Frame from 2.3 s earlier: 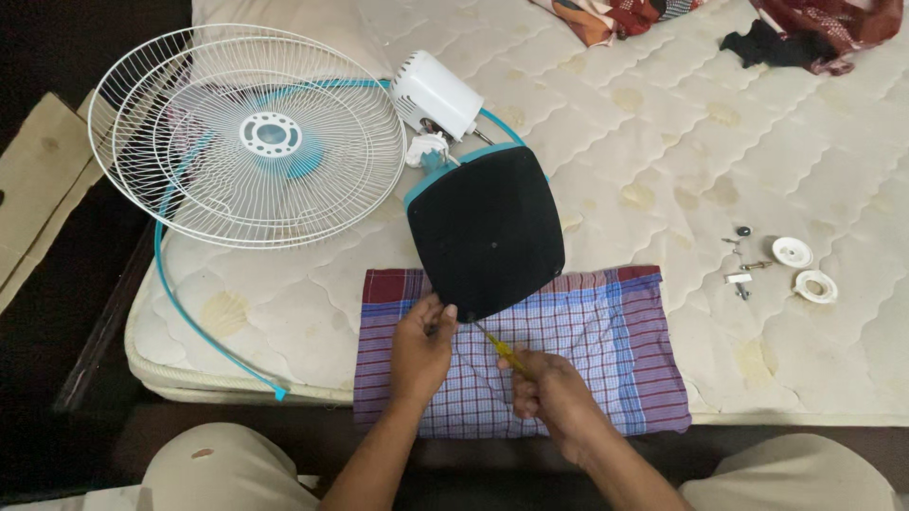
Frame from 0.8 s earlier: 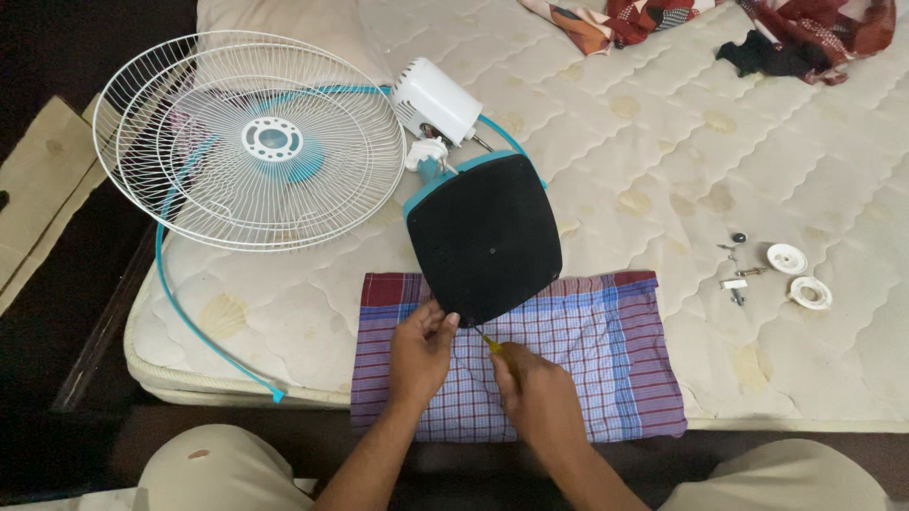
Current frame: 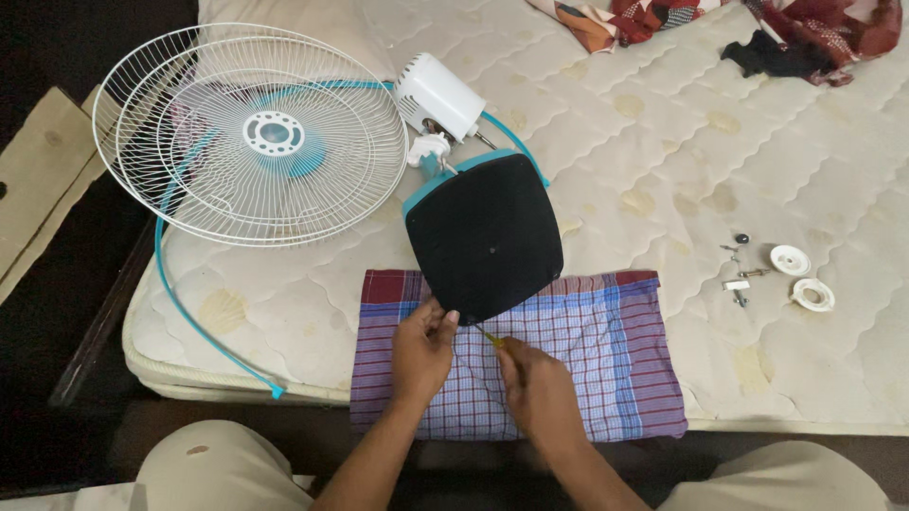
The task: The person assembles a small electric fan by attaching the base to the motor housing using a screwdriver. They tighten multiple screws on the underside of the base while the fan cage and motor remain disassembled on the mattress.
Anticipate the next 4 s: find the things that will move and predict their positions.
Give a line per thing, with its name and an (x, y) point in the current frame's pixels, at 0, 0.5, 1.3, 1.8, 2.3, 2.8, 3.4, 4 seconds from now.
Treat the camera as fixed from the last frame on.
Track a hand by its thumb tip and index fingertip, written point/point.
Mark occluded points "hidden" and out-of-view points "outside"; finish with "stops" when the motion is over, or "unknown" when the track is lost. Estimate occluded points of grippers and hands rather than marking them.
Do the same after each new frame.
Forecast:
yellow-handled screwdriver: (497, 342) (491, 338) (488, 348) (484, 354) (487, 356) (489, 357) (482, 355) (492, 346)
left hand: (456, 314)/(455, 306) (459, 315)/(458, 299) (482, 331)/(462, 306) (476, 335)/(452, 306) (474, 334)/(455, 307) (486, 333)/(452, 303) (478, 335)/(454, 307) (460, 314)/(453, 296)
right hand: (500, 352)/(499, 339) (505, 363)/(492, 330) (492, 356)/(499, 346) (487, 374)/(477, 364) (489, 376)/(485, 359) (488, 377)/(484, 356) (489, 363)/(484, 391) (513, 359)/(489, 373)

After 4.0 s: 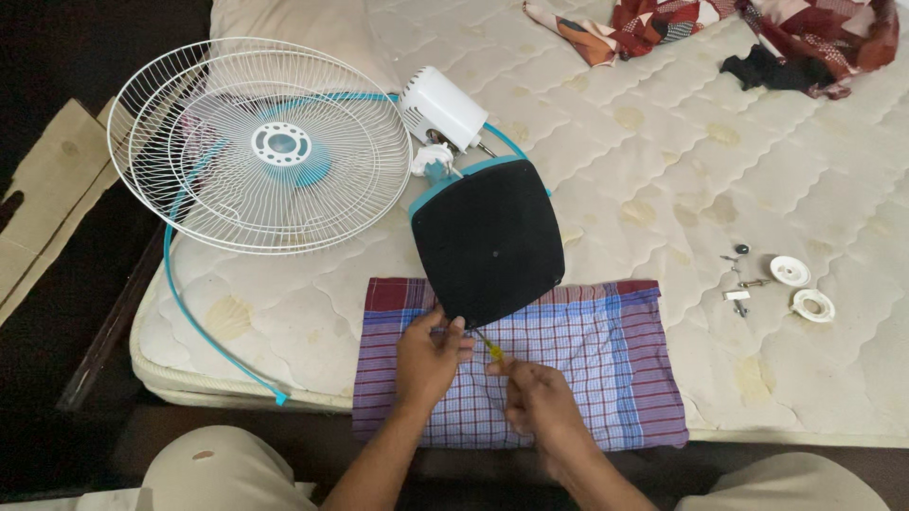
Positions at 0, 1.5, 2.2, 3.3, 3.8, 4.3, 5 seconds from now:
black and teal fan base: (487, 243) (481, 245) (477, 245) (467, 245) stops
left hand: (463, 319)/(455, 301) (460, 322)/(459, 320) (491, 333)/(480, 312) (485, 337)/(476, 314) (482, 336)/(472, 314) (483, 339)/(473, 319) (482, 337)/(469, 311)
right hand: (515, 364)/(491, 378) (504, 363)/(508, 355) (517, 383)/(506, 355) (493, 381)/(496, 363) (500, 378)/(494, 369) (495, 370)/(493, 379) (492, 381)/(492, 367)

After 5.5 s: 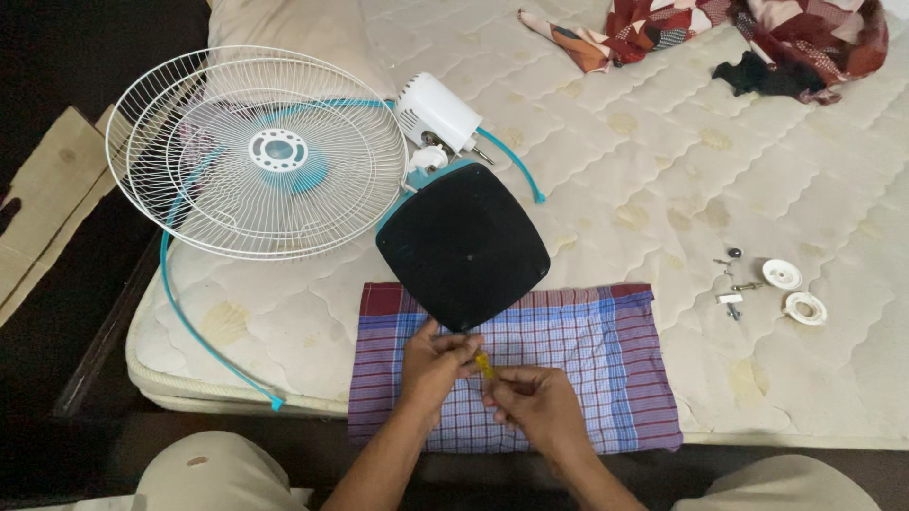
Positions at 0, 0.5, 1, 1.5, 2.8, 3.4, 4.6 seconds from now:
yellow-handled screwdriver: (484, 365) (480, 364) (484, 366) (484, 369) (482, 367) (482, 365) (512, 336)
left hand: (474, 342)/(464, 314) (478, 342)/(469, 320) (479, 336)/(468, 313) (479, 339)/(467, 321) (472, 344)/(465, 320) (462, 323)/(455, 311) (453, 329)/(443, 313)
right hand: (490, 385)/(483, 381) (484, 384)/(485, 394) (487, 386)/(487, 380) (495, 379)/(489, 388) (493, 381)/(476, 385) (493, 379)/(478, 384) (530, 336)/(518, 341)

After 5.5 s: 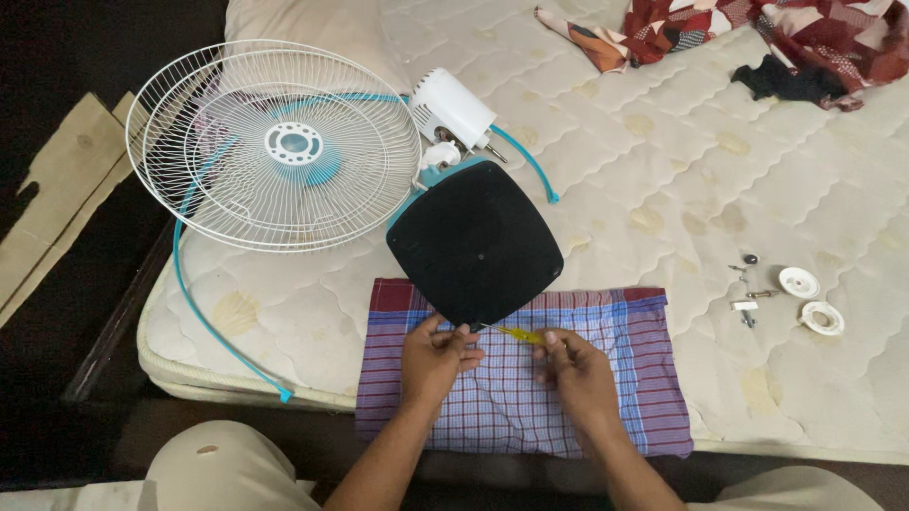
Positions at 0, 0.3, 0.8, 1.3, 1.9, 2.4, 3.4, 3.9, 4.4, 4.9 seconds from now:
yellow-handled screwdriver: (524, 335) (530, 336) (530, 337) (525, 339) (523, 339) (498, 349) (496, 370) stops
left hand: (466, 326)/(459, 311) (469, 329)/(455, 309) (471, 329)/(458, 309) (472, 333)/(456, 315) (473, 333)/(454, 311) (471, 331)/(454, 313) (479, 335)/(467, 317) (466, 333)/(464, 317) (479, 341)/(464, 314) (479, 338)/(469, 316)
right hand: (548, 335)/(532, 336) (554, 334)/(538, 339) (553, 332)/(540, 338) (549, 332)/(536, 340) (543, 334)/(532, 344) (507, 369)/(505, 351) (484, 397)/(492, 353) (501, 390)/(498, 376) (492, 385)/(492, 383) (487, 391)/(491, 381)

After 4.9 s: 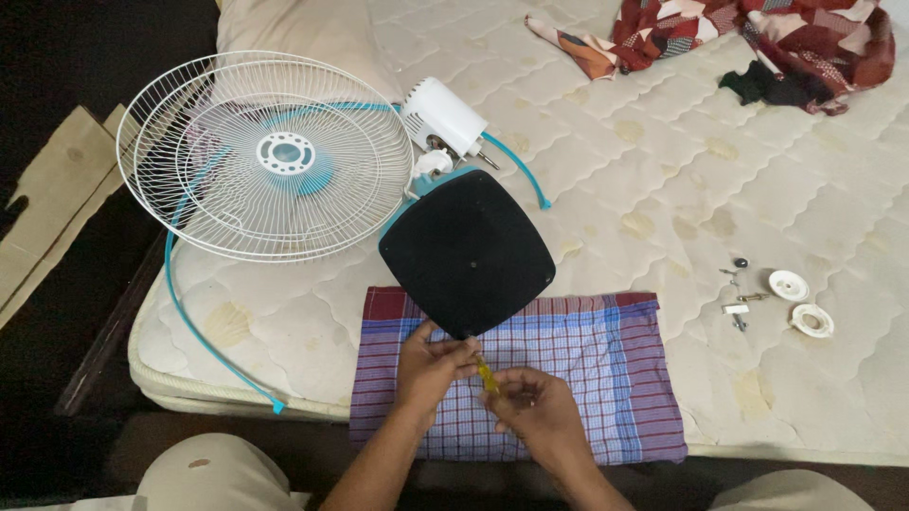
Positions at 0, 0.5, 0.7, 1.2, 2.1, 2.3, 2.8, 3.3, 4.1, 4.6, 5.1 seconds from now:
right hand: (481, 397)/(485, 386) (489, 395)/(485, 385) (486, 397)/(489, 384) (482, 402)/(493, 381) (482, 399)/(484, 396) (487, 399)/(488, 405) (494, 398)/(497, 404) (499, 392)/(493, 398) (503, 388)/(493, 396) (507, 386)/(493, 393) (498, 391)/(495, 391)

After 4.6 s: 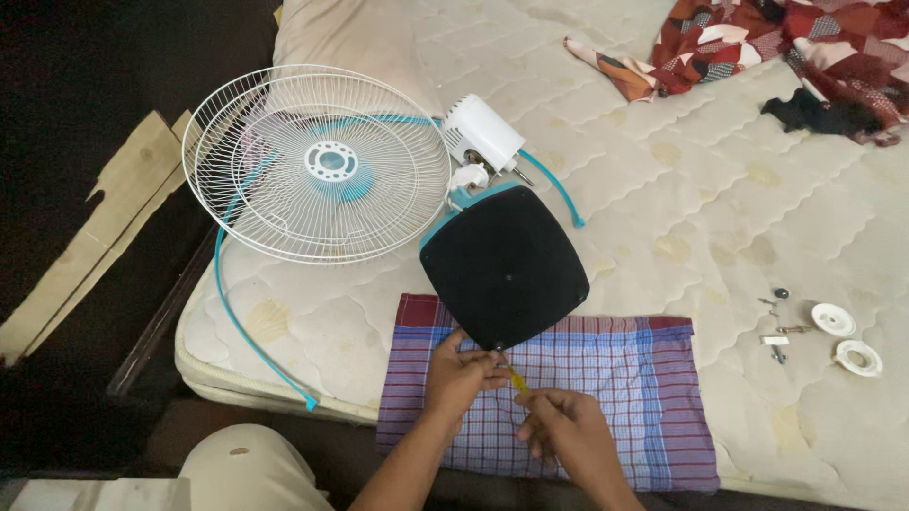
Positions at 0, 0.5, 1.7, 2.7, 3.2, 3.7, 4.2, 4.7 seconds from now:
yellow-handled screwdriver: (518, 383) (519, 382) (519, 391) (520, 393) (518, 391) (531, 382) (552, 379) (560, 382)
right hand: (533, 397)/(519, 404) (525, 402)/(521, 402) (523, 405)/(517, 407) (523, 414)/(523, 411) (525, 405)/(518, 407) (535, 401)/(532, 393) (545, 389)/(536, 389) (544, 376)/(537, 401)

